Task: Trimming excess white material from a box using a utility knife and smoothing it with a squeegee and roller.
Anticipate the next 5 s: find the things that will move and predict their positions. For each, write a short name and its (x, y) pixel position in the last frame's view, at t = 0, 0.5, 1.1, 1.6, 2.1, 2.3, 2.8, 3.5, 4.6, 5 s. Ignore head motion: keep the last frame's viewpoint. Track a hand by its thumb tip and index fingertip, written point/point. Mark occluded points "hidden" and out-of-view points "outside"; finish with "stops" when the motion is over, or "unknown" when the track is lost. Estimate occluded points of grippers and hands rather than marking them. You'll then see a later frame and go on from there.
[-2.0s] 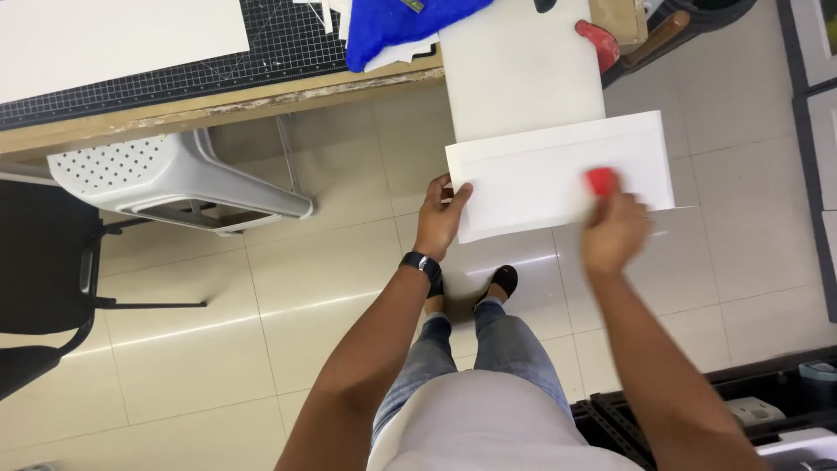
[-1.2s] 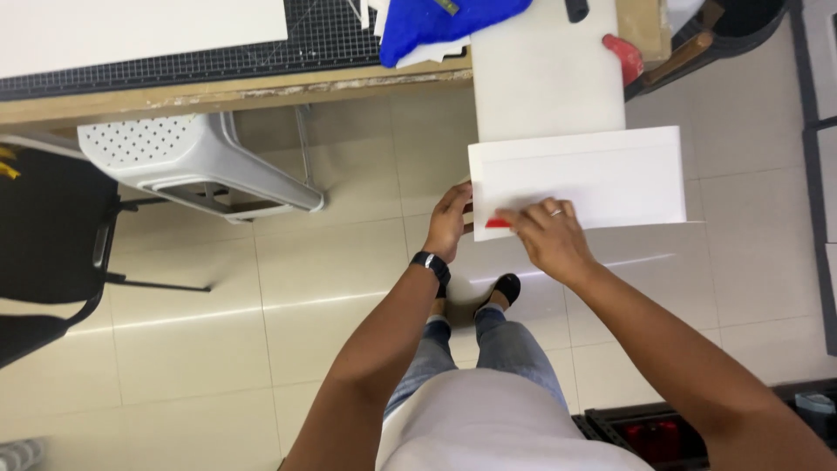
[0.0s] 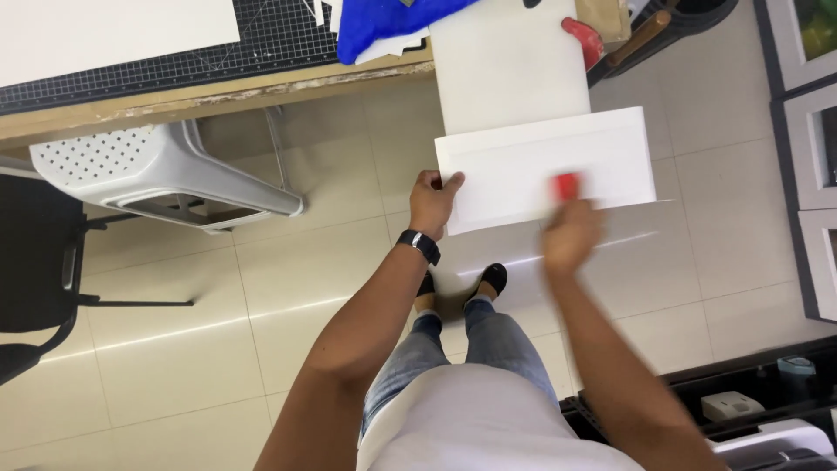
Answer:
box wrapped in white sheet: (545, 169) (546, 169) (547, 169) (546, 168) (546, 168) (553, 167) (548, 168) (545, 170) (506, 174) (492, 180)
red squeegee: (565, 188) (468, 214) (474, 210) (520, 177) (533, 138) (603, 134) (550, 144) (524, 190) (610, 199) (641, 184)
left hand: (460, 174)/(445, 178) (457, 169)/(445, 177) (438, 168)/(445, 177) (466, 178)/(447, 177) (468, 178)/(445, 176) (461, 170)/(448, 175) (442, 168)/(446, 179) (460, 175)/(443, 178) (555, 192)/(579, 180) (595, 166)/(604, 166)
right hand: (564, 210)/(572, 196) (482, 232)/(477, 203) (484, 215)/(476, 203) (533, 192)/(528, 166) (543, 156)/(545, 140) (601, 153)/(620, 128) (555, 166)/(567, 155) (533, 210)/(535, 202) (603, 205)/(607, 184) (637, 194)/(643, 166)

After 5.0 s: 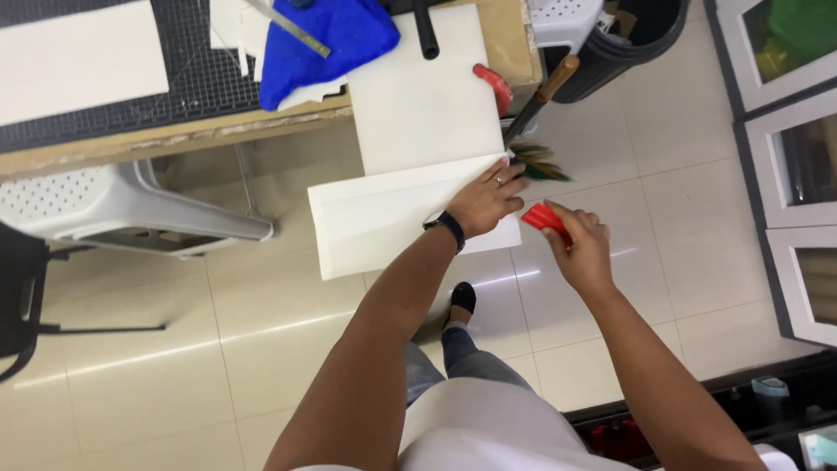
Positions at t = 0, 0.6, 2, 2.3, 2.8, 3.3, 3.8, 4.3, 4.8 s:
red squeegee: (547, 221) (507, 176) (484, 214) (463, 191) (466, 214) (491, 162) (461, 167) (466, 170) (412, 193)
left hand: (511, 202)/(519, 202) (461, 255)/(461, 224) (459, 248)/(457, 224) (456, 247)/(453, 229) (457, 246)/(452, 229) (454, 248)/(448, 230) (452, 244)/(447, 229) (451, 246)/(448, 229) (425, 254)/(418, 227)
right hand: (544, 231)/(546, 205) (514, 185)/(510, 169) (496, 215)/(488, 210) (470, 196)/(470, 187) (477, 216)/(471, 209) (502, 168)/(492, 150) (472, 173)/(464, 158) (474, 176)/(467, 147) (420, 207)/(416, 175)

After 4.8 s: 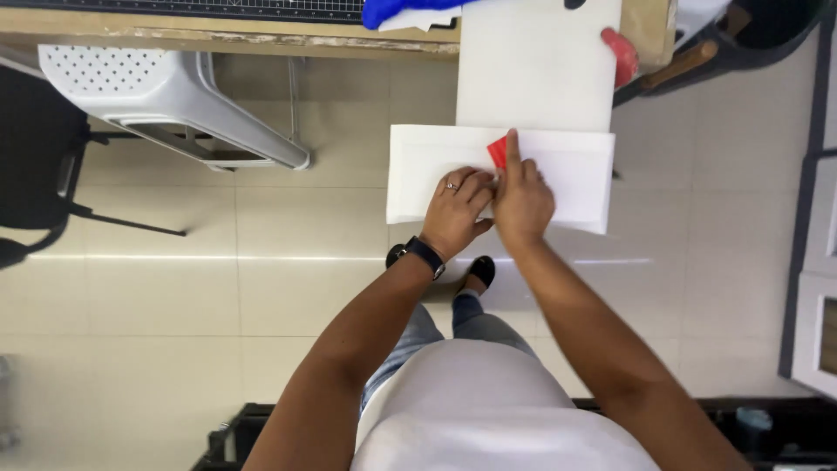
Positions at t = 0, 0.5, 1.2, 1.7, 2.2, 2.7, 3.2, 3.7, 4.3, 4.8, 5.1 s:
red squeegee: (500, 153) (496, 151) (505, 186) (470, 198) (588, 208) (603, 212) (607, 149) (599, 181) (580, 142) (511, 134) (548, 199)
left hand: (491, 219)/(494, 190) (467, 216)/(458, 146) (465, 218)/(482, 153) (462, 220)/(486, 155) (465, 216)/(491, 177) (586, 181)/(606, 178) (575, 183)/(593, 157) (541, 224)/(557, 195) (521, 220)/(532, 193) (508, 223)/(502, 170) (451, 220)/(374, 160)
right hand: (502, 169)/(512, 133) (502, 170)/(509, 138) (501, 209)/(509, 195) (474, 222)/(478, 187) (581, 228)/(589, 221) (603, 225)/(613, 200) (614, 161)/(617, 138) (608, 194)/(604, 174) (592, 150)/(584, 130) (520, 144)/(514, 122) (563, 198)/(555, 191)

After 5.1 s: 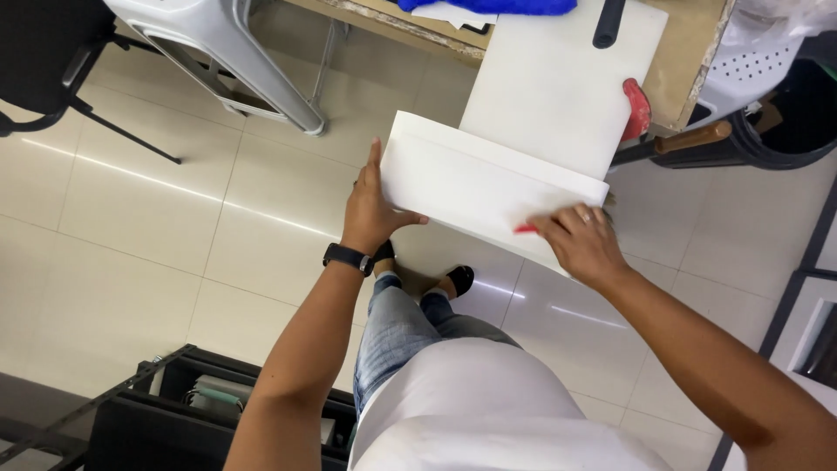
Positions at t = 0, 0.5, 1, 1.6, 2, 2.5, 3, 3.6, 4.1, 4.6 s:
box wrapped in white sheet: (490, 194) (526, 198) (532, 208) (527, 208) (529, 203) (533, 205) (532, 204) (530, 209) (519, 212) (519, 207)
red squeegee: (528, 229) (580, 201) (488, 156) (520, 177) (458, 198) (489, 216) (528, 115) (534, 104) stops
left hand: (428, 221)/(370, 139) (465, 234)/(407, 149) (460, 231)/(415, 152) (444, 223)/(422, 156) (449, 224)/(424, 151) (448, 221)/(422, 146) (444, 223)/(420, 143) (461, 196)/(436, 164) (397, 158)/(388, 151) (428, 153)/(412, 156)
right hand: (542, 232)/(537, 223) (579, 213)/(602, 184) (488, 173)/(503, 140) (513, 193)/(524, 186) (456, 215)/(472, 191) (486, 238)/(492, 225) (524, 131)/(543, 94) (627, 239)/(610, 237) (598, 229)/(609, 218) (527, 225)/(541, 191)

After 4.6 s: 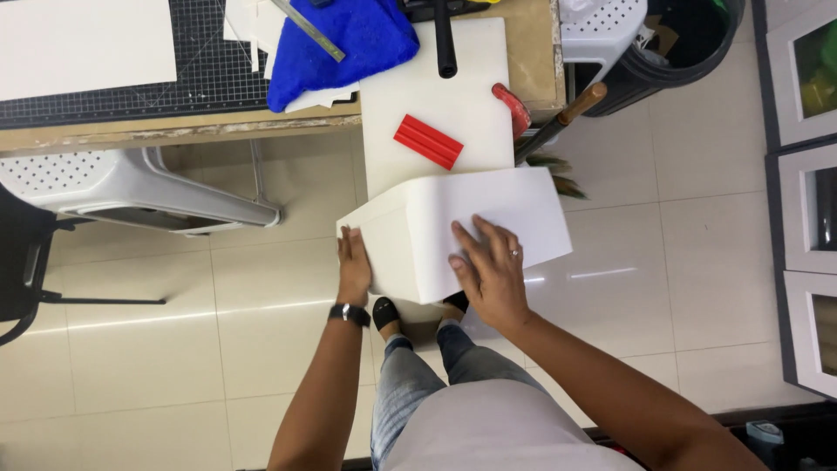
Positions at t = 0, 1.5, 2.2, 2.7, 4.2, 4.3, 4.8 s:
paint roller with black handle: (443, 34) (443, 34) (443, 34) (443, 34) outside outside outside
left hand: (353, 223)/(346, 227) (373, 247)/(353, 230) (382, 250)/(363, 232) (456, 252)/(418, 213) (408, 12)/(420, 12) (411, 16)/(422, 16) (444, 79)/(433, 9)
right hand: (454, 260)/(453, 225) (556, 221)/(562, 226) (553, 218)/(554, 222) (561, 210)/(560, 215) outside outside outside

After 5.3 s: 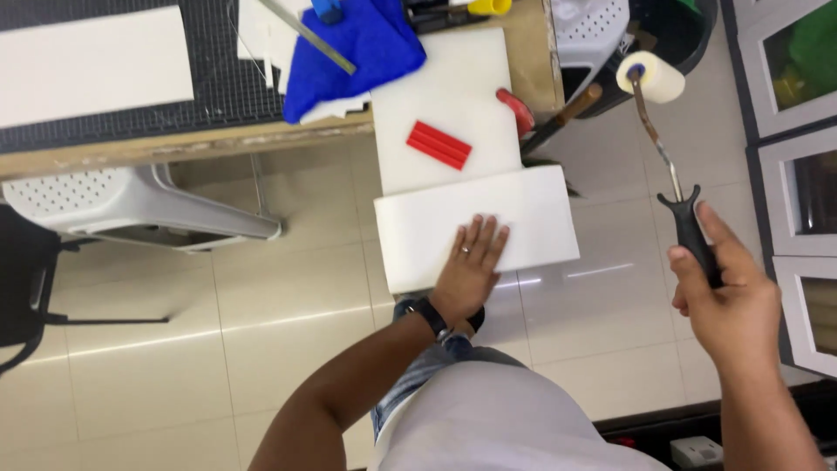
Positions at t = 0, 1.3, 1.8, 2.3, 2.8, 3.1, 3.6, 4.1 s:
box wrapped in white sheet: (477, 229) (470, 243) (465, 242) (466, 242) (463, 243) (467, 240) (477, 241) (477, 241)
paint roller with black handle: (668, 170) (543, 271) (458, 322) (402, 292) (406, 303) (454, 310) (474, 281) (606, 279)
left hand: (497, 271)/(506, 229) (418, 281)/(384, 255) (419, 282)/(384, 253) (421, 280)/(392, 253) (419, 280)/(393, 250) (422, 285)/(393, 255) (425, 278)/(394, 251) (434, 281)/(390, 251)
right hand: (679, 254)/(703, 210) (560, 336)/(567, 300) (488, 401)/(493, 359) (433, 358)/(439, 319) (443, 376)/(440, 331) (555, 345)/(508, 315) (557, 285)/(522, 265) (697, 278)/(661, 259)

